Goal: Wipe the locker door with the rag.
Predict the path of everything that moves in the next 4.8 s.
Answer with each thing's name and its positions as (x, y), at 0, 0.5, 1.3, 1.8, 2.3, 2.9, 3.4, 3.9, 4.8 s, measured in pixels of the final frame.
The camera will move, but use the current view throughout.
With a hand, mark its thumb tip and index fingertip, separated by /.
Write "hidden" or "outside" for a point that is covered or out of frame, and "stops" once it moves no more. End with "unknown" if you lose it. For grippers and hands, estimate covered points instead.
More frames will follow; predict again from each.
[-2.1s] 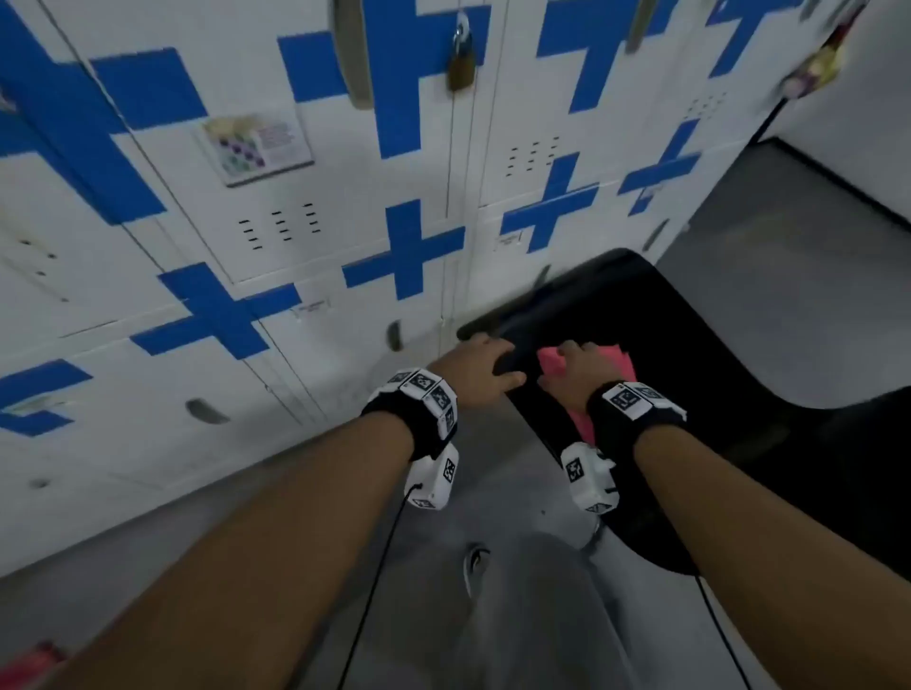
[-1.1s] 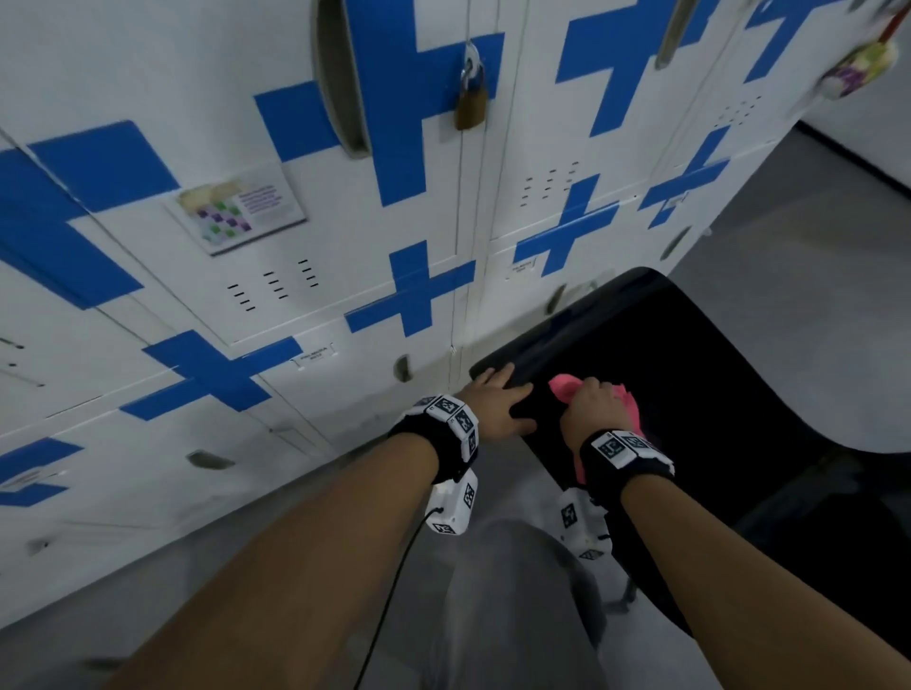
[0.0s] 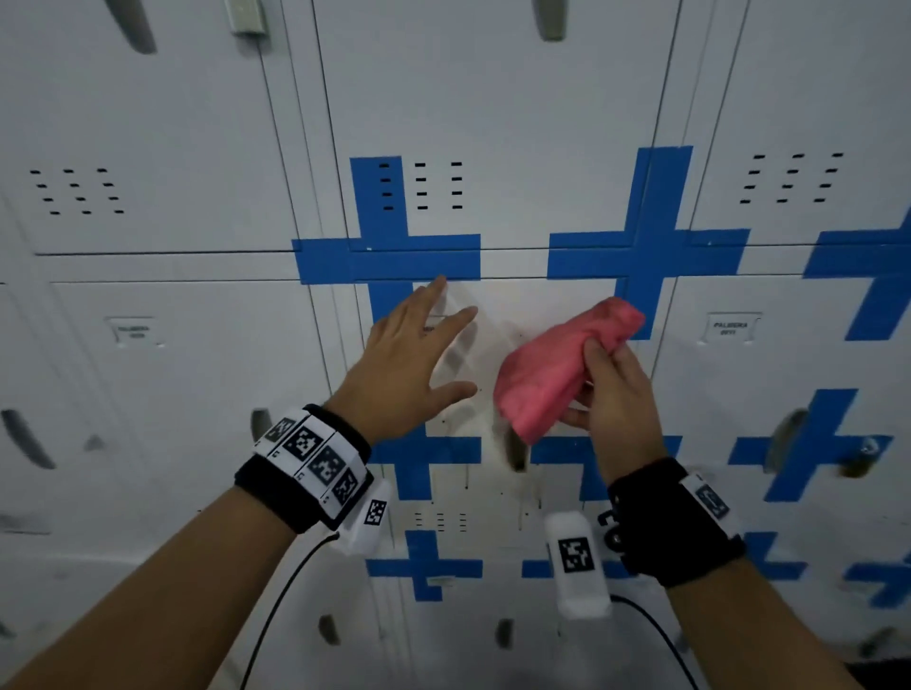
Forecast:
pink rag: (558, 367) (524, 325) (498, 321) (468, 318) (529, 325) (581, 338) (508, 350) (478, 348) (472, 376)
left hand: (476, 385)/(470, 303) (445, 379)/(445, 272) (423, 381)/(440, 278) (411, 370)/(416, 276) (414, 374)/(405, 276) (415, 376)/(404, 283) (415, 376)/(402, 282) (407, 370)/(406, 292) (401, 368)/(403, 297)
right hand: (592, 338)/(579, 319) (530, 302)/(530, 285) (467, 373)/(467, 312) (448, 375)/(440, 310) (476, 361)/(495, 317) (518, 374)/(542, 361) (487, 399)/(478, 347) (436, 391)/(439, 336) (473, 417)/(434, 376)

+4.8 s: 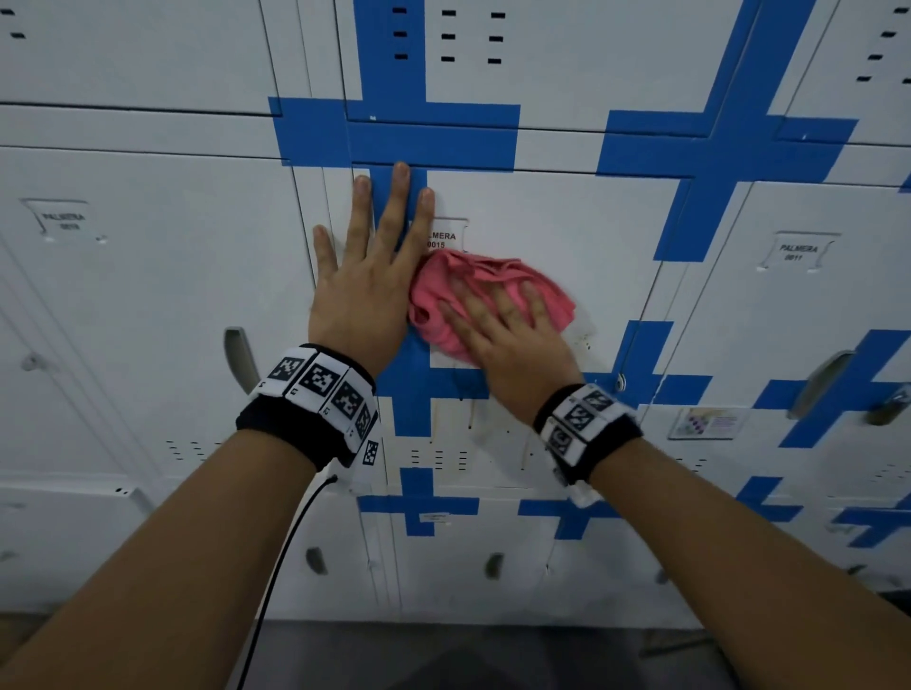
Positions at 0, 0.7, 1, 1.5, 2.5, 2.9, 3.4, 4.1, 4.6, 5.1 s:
pink rag: (488, 299) (504, 312) (591, 290) (590, 254) (537, 338) (509, 331) (500, 297) (510, 325) (484, 383) (475, 445)
left hand: (405, 286)/(412, 192) (419, 294)/(414, 194) (419, 302)/(412, 197) (419, 305)/(412, 199) (420, 334)/(419, 243) (420, 331)/(420, 244) (418, 332)/(425, 246) (396, 346)/(418, 267) (428, 349)/(439, 287) (376, 368)/(436, 286)
right hand: (486, 347)/(444, 296) (498, 361)/(467, 303) (536, 326)/(562, 275) (540, 288)/(563, 229) (488, 377)/(506, 322) (467, 378)/(477, 320) (455, 336)/(469, 278) (463, 365)/(486, 309) (456, 429)/(451, 383) (476, 489)/(465, 463)

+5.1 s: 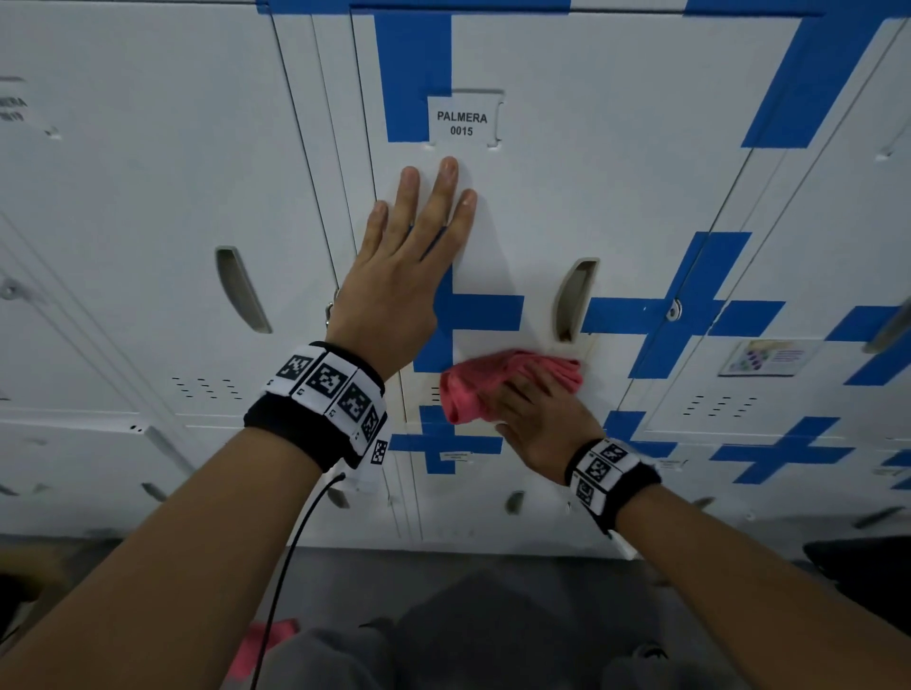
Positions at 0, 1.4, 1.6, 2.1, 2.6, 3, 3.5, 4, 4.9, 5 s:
pink rag: (501, 383) (619, 320) (613, 316) (515, 374) (579, 317) (546, 362) (539, 315) (544, 352) (539, 329) (532, 328)
left hand: (391, 293)/(462, 191) (501, 326)/(517, 222) (485, 315)/(514, 217) (479, 311)/(515, 220) (469, 312)/(517, 218) (471, 286)/(495, 209) (461, 267)/(463, 168) (467, 279)/(465, 171) stops
right hand: (502, 429)/(490, 402) (569, 362)/(594, 301) (571, 358)/(595, 301) (437, 414)/(468, 359) (534, 364)/(561, 300) (525, 405)/(554, 334) (536, 323)/(562, 272) (548, 339)/(552, 309) (568, 289)/(563, 276) (570, 286)/(564, 270)

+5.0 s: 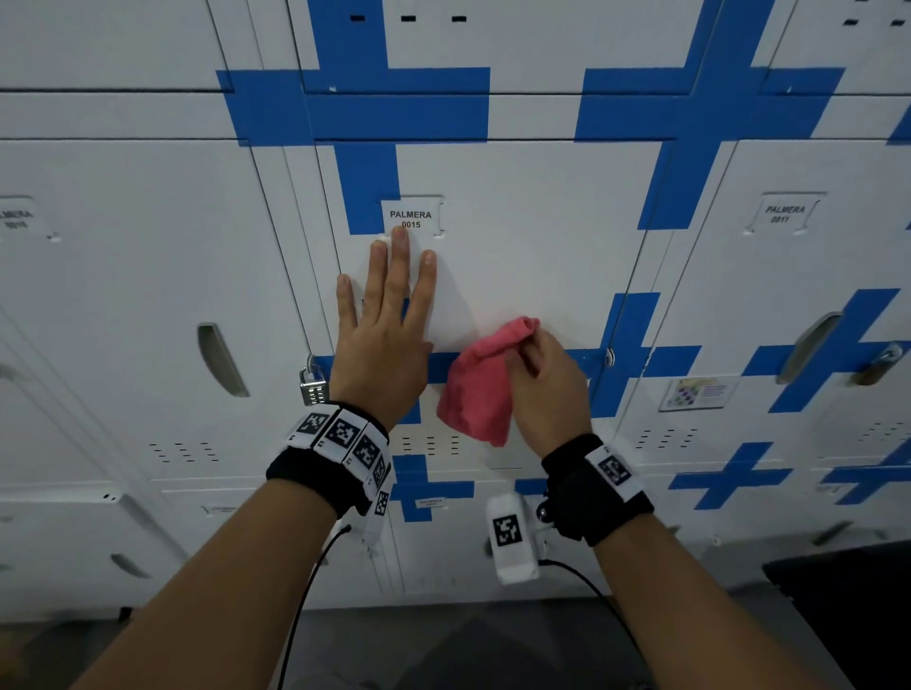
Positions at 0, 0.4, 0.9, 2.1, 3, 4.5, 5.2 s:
pink rag: (484, 381) (500, 405) (495, 399) (531, 374) (526, 361) (531, 371) (539, 348)
left hand: (421, 342)/(417, 256) (426, 351)/(417, 258) (431, 352)/(416, 261) (436, 352)/(419, 264) (417, 356)/(420, 266) (442, 361)/(423, 266) (441, 368)/(422, 271)
right hand: (513, 344)/(508, 329) (508, 392)/(508, 363) (512, 369)/(512, 341) (559, 338)/(566, 343) (539, 330)/(545, 332) (522, 355)/(525, 354) (509, 358)/(516, 345)

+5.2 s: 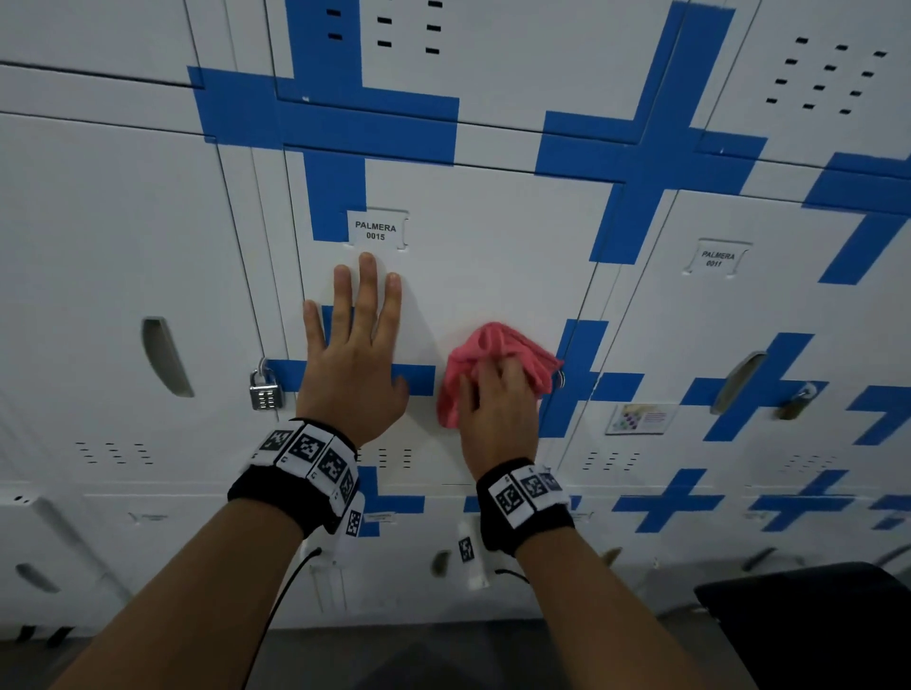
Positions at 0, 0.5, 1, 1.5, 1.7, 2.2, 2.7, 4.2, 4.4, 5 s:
pink rag: (495, 366) (490, 398) (474, 376) (485, 402) (488, 404) (485, 371) (478, 407) (514, 349) (493, 347) (475, 386)
left hand: (398, 380)/(385, 282) (402, 379)/(384, 280) (412, 379)/(386, 281) (401, 378)/(386, 281) (397, 377)/(386, 281) (423, 375)/(437, 301) (378, 378)/(436, 301) (339, 362)/(347, 288) (326, 366)/(349, 289) (316, 371)/(348, 287)
right hand: (466, 374)/(474, 362) (466, 403)/(469, 394) (464, 371)/(470, 352) (469, 419)/(473, 385) (469, 418)/(473, 377) (475, 362)/(479, 358) (466, 408)/(468, 392) (485, 347)/(494, 331) (438, 348)/(439, 332) (458, 411)/(459, 388)

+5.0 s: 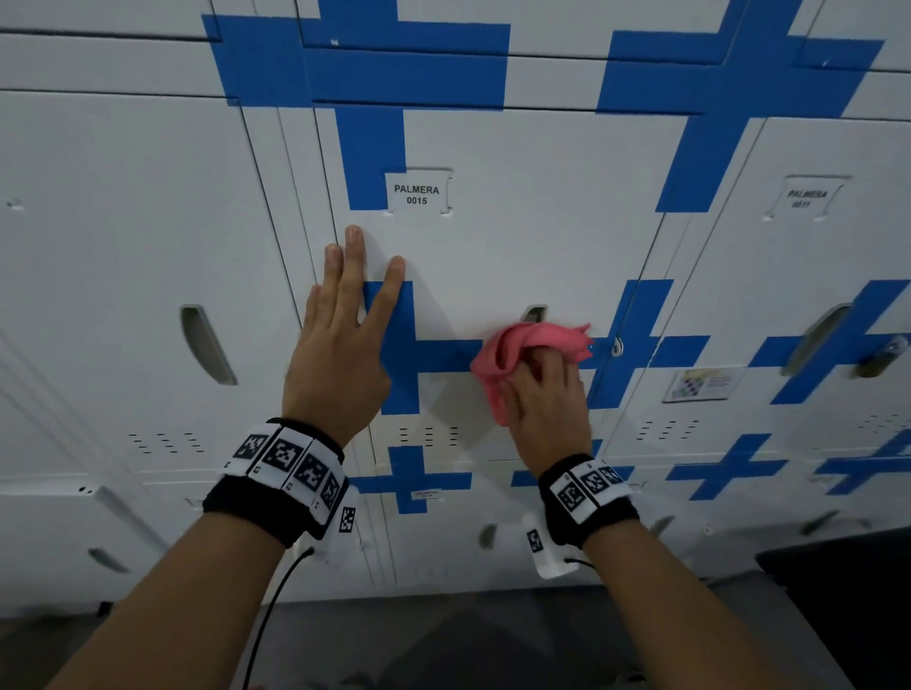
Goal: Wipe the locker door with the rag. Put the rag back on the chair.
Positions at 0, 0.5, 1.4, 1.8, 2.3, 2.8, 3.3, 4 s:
pink rag: (524, 359) (536, 375) (467, 404) (453, 410) (564, 387) (529, 371) (526, 355) (589, 408)
left hand: (359, 352)/(388, 260) (377, 347)/(390, 260) (395, 353)/(393, 265) (391, 347)/(388, 263) (398, 352)/(389, 267) (402, 359)/(388, 267) (401, 365)/(393, 273) (575, 403)/(543, 413)
right hand: (508, 386)/(508, 362) (514, 396)/(530, 372) (446, 425)/(453, 398) (441, 437)/(445, 406) (548, 404)/(556, 380) (514, 379)/(514, 362) (530, 342)/(521, 326) (590, 420)/(582, 372)

